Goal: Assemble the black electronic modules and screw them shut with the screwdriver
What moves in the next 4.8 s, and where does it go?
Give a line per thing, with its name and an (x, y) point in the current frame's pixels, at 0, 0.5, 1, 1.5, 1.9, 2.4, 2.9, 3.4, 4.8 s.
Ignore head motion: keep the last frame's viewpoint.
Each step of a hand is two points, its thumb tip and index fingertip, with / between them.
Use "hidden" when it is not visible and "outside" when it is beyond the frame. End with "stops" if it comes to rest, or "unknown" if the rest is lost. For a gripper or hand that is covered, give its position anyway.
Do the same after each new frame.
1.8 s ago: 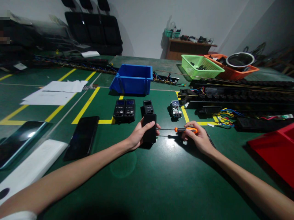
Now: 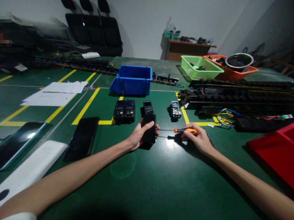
right hand: (184, 131)/(184, 130) (183, 133)/(186, 129) (184, 130)/(185, 134) (182, 133)/(184, 131) (183, 131)/(184, 134) (182, 133)/(184, 131) (182, 133)/(184, 130) (182, 134)/(183, 132) (184, 131)/(187, 135)

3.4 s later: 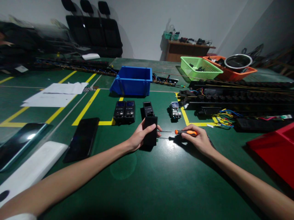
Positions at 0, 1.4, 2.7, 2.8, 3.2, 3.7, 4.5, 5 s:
black electronic module: (151, 131) (151, 132) (155, 137) (156, 142) (161, 149) (164, 159) (164, 143) (164, 140)
left hand: (157, 125)/(156, 123) (157, 126)/(157, 123) (164, 151)/(160, 128) (165, 156)/(162, 133) (162, 159)/(169, 159) (159, 172)/(163, 178) (164, 150)/(161, 120) (162, 150)/(165, 132)
right hand: (182, 134)/(183, 133) (183, 131)/(186, 136) (181, 134)/(179, 133) (181, 135)/(178, 134) (183, 133)/(180, 131) (171, 145)/(164, 142) (172, 139)/(169, 131) (170, 147)/(170, 132)

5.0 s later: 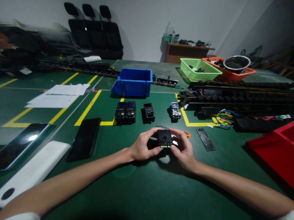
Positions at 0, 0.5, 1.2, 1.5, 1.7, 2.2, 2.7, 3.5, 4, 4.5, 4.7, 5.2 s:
black electronic module: (164, 139) (165, 140) (163, 145) (164, 146) (164, 146) (164, 146) (162, 144) (160, 135) (160, 133) (160, 136) (161, 138) (158, 146)
left hand: (162, 149)/(165, 131) (164, 153)/(167, 132) (163, 160)/(167, 135) (163, 162)/(167, 136) (163, 161)/(167, 137) (164, 161)/(167, 137) (163, 157)/(165, 135) (165, 148)/(163, 128) (164, 143)/(161, 130) (156, 134)/(152, 129) (150, 129)/(157, 131) (160, 141)/(161, 139)
right hand: (170, 146)/(170, 131) (171, 148)/(169, 130) (168, 155)/(168, 135) (167, 156)/(168, 136) (167, 156)/(168, 137) (167, 156)/(168, 137) (168, 152)/(168, 134) (167, 144)/(166, 128) (164, 145)/(164, 126) (169, 138)/(168, 130) (173, 136)/(171, 130) (167, 144)/(167, 136)

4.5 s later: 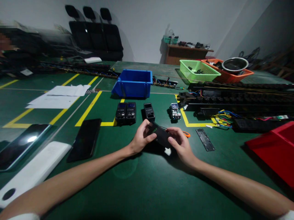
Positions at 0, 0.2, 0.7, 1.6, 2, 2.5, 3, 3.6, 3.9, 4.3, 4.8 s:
black electronic module: (160, 136) (161, 138) (159, 146) (154, 142) (153, 142) (152, 141) (151, 138) stops
orange and black screwdriver: (187, 134) (187, 134) (187, 134) (187, 134) (187, 134) (172, 130) (171, 136) stops
left hand: (156, 134)/(152, 129) (151, 129)/(157, 131) (160, 141)/(161, 139) (160, 144)/(164, 132) (159, 141)/(160, 130) (159, 138)/(158, 128) (158, 132)/(159, 125) stops
right hand: (169, 138)/(168, 130) (173, 136)/(171, 130) (168, 144)/(167, 136) (164, 142)/(163, 130) (171, 138)/(168, 133) (171, 132)/(170, 131) (171, 141)/(167, 137) (171, 139)/(168, 136) stops

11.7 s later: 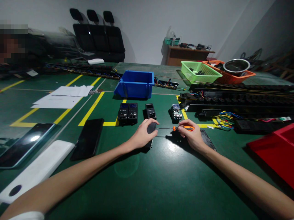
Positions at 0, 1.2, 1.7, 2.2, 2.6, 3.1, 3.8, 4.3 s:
right hand: (177, 128)/(179, 125) (179, 127)/(179, 129) (178, 127)/(178, 130) (178, 127)/(180, 132) (177, 130)/(177, 131) stops

